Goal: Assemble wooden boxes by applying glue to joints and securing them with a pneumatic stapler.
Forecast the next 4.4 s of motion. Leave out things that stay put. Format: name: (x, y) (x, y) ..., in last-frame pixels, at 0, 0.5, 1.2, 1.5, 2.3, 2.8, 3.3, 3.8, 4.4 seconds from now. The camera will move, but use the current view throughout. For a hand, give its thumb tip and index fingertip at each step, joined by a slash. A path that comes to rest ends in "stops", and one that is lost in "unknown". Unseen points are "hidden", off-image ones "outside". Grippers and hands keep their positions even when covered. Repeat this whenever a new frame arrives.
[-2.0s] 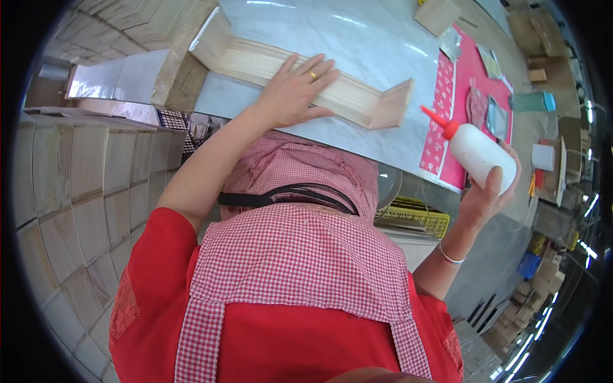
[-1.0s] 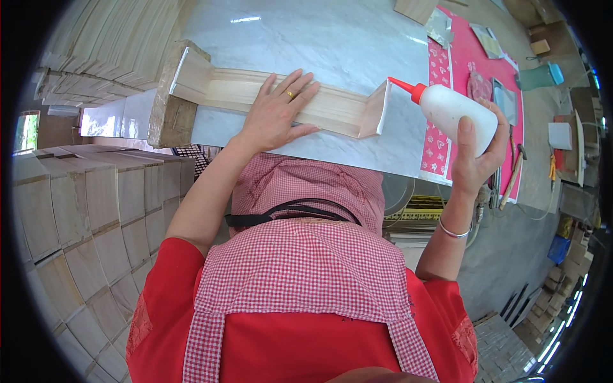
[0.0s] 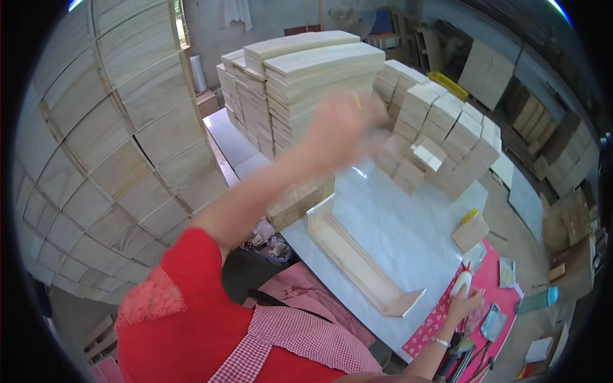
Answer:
long pale wooden slat: (302, 41) (311, 36) (413, 126) (420, 238) (376, 258) (370, 257) (372, 263) stops
left hand: (375, 145)/(373, 116) (304, 44)/(277, 41) (369, 103)/(381, 101) (382, 211)/(397, 206) (386, 302)/(423, 270) (375, 302)/(410, 273) stops
right hand: (464, 286)/(474, 291) (464, 319)/(474, 318) (471, 299)/(477, 287) (461, 295)/(464, 281) (417, 320)/(442, 305) (372, 311)/(406, 282) (372, 310)/(404, 283) (372, 311)/(405, 283) (372, 308)/(416, 284)

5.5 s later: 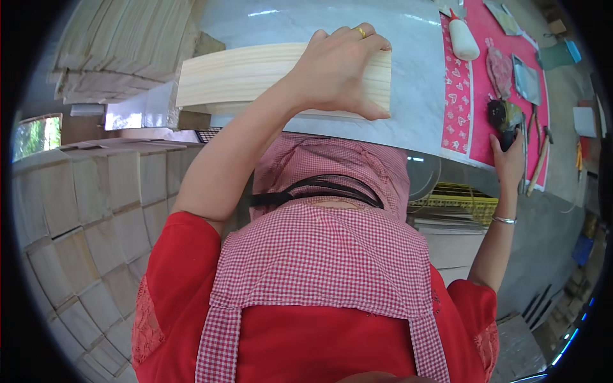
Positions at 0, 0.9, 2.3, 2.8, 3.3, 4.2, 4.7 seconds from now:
wooden box frame with two short end pieces: (239, 109) (239, 109) (239, 109) (239, 109) (303, 105) (308, 118) (303, 117)
long pale wooden slat: (283, 73) (280, 67) (281, 69) (280, 69) (305, 64) (354, 75) (363, 84)
yellow and black pneumatic stapler: (506, 124) (484, 111) (469, 45) (472, 34) (536, 128) (485, 54) (428, 27)
left hand: (375, 111)/(382, 50) (383, 108)/(388, 47) (383, 109)/(376, 57) (388, 99)/(379, 50) (307, 114)/(294, 81) (296, 44)/(305, 55) (322, 53)/(322, 64)
right hand: (497, 134)/(514, 131) (483, 149)/(487, 115) (464, 76)/(474, 51) (476, 73)/(485, 53) (524, 153)/(536, 125) (496, 110)/(490, 65) (446, 80)/(429, 36)

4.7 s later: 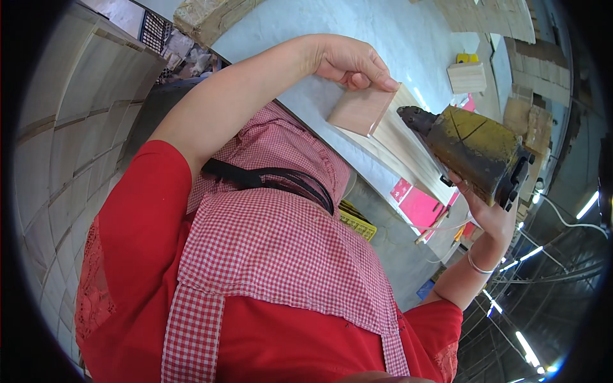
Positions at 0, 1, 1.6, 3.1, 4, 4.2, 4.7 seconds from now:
wooden box frame with two short end pieces: (375, 148) (385, 158) (365, 153) (372, 153) (370, 147) (337, 134) (332, 104)
long pale wooden slat: (404, 139) (410, 148) (402, 141) (413, 152) (410, 124) (400, 94) (381, 75)
yellow and black pneumatic stapler: (471, 151) (468, 149) (473, 111) (452, 141) (497, 164) (504, 194) (429, 183)
left hand: (395, 88)/(382, 92) (360, 139)/(398, 80) (336, 127)/(379, 63) (344, 101)/(367, 62) (348, 95)/(363, 57) (328, 63)/(313, 48) (333, 32)/(292, 29)
right hand: (454, 183)/(469, 158) (448, 182)/(462, 158) (449, 144)/(465, 119) (429, 185)/(443, 150) (471, 186)/(487, 173) (485, 204)/(493, 201) (420, 194)/(437, 190)

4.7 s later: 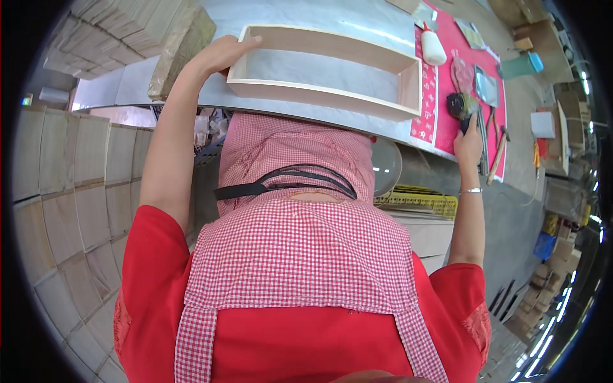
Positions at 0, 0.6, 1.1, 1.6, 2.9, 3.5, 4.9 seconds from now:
white glue bottle with red nozzle: (432, 47) (432, 47) (432, 47) (450, 55) (291, 44) (306, 24) (456, 88)
wooden box frame with two short end pieces: (324, 98) (325, 64) (329, 43) stops
long pale wooden slat: (330, 45) (324, 75) (319, 100) stops
left hand: (257, 44)/(238, 63) (184, 58)/(220, 48) (216, 25)/(231, 35) (265, 85)/(258, 92) (324, 127)/(328, 108) (322, 124)/(327, 107) (313, 121)/(315, 111)
right hand: (461, 131)/(474, 116) (452, 114)/(431, 100) (438, 55)/(443, 56) (451, 56)/(456, 60) (287, 55)/(307, 16) (300, 30)/outside (453, 89)/(476, 83)

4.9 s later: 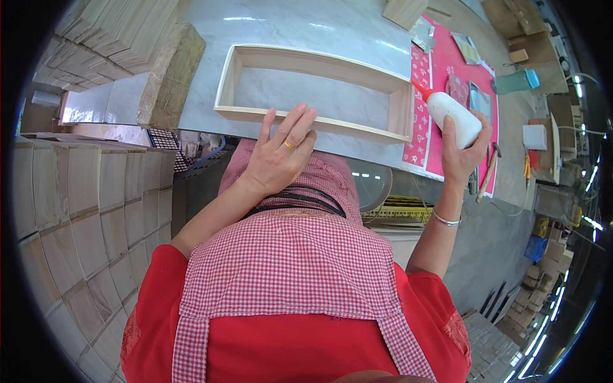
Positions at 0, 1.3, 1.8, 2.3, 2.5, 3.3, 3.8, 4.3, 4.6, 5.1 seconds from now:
white glue bottle with red nozzle: (451, 117) (292, 119) (330, 129) (409, 162) (429, 171) (451, 112) (431, 72) stops
wide thin plywood panel: hidden hidden hidden hidden hidden hidden (434, 279) (402, 283) (407, 290) (419, 89)
left hand: (306, 148)/(308, 138) (311, 168)/(315, 148) (314, 171)/(312, 161) (314, 172)/(317, 162) (315, 173)/(315, 164) (313, 175)/(319, 166) (302, 164)/(312, 155) (299, 159)/(311, 149) (301, 162)/(310, 152) (238, 137)/(230, 130)
right hand: (448, 117)/(472, 111) (290, 130)/(318, 88) (325, 137)/(356, 103) (408, 166)/(436, 147) (429, 174)/(455, 161) (444, 115)/(464, 119) (470, 143)/(480, 148) (385, 271)/(388, 292) (393, 278)/(396, 299) (426, 163)/(470, 108)

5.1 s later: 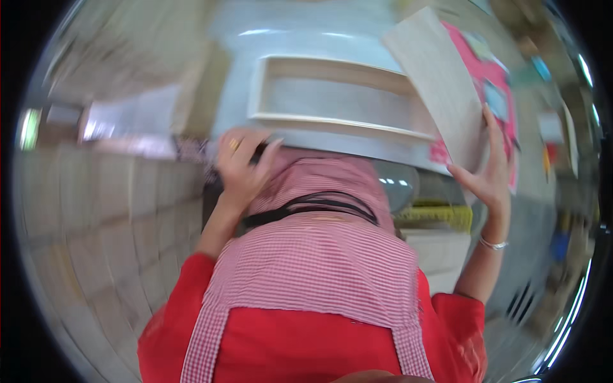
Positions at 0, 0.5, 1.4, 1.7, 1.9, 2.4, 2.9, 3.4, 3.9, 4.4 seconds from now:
yellow and black pneumatic stapler: (482, 140) (482, 140) (482, 140) (482, 140) (482, 140) (482, 140) (474, 135) (482, 126) (492, 152) (487, 153)
wide thin plywood panel: (441, 88) (310, 93) (349, 94) (348, 96) (356, 96) (354, 97) (346, 97) (347, 89) stops
left hand: (273, 144)/(265, 138) (262, 124)/(249, 111) (253, 120)/(247, 113) (252, 121)/(244, 114) (246, 122)/(237, 114) (238, 125)/(235, 118) (266, 113)/(256, 86) (408, 132)/(406, 95) (409, 134)/(414, 97) (410, 122)/(411, 82)
right hand: (452, 159)/(487, 103) (399, 125)/(376, 55) (385, 126)/(366, 66) (427, 110)/(433, 83) (442, 144)/(446, 138) (435, 147)/(437, 145) (473, 142)/(490, 132) (483, 144)/(491, 133) (482, 167)/(488, 160) (475, 170)/(482, 162)

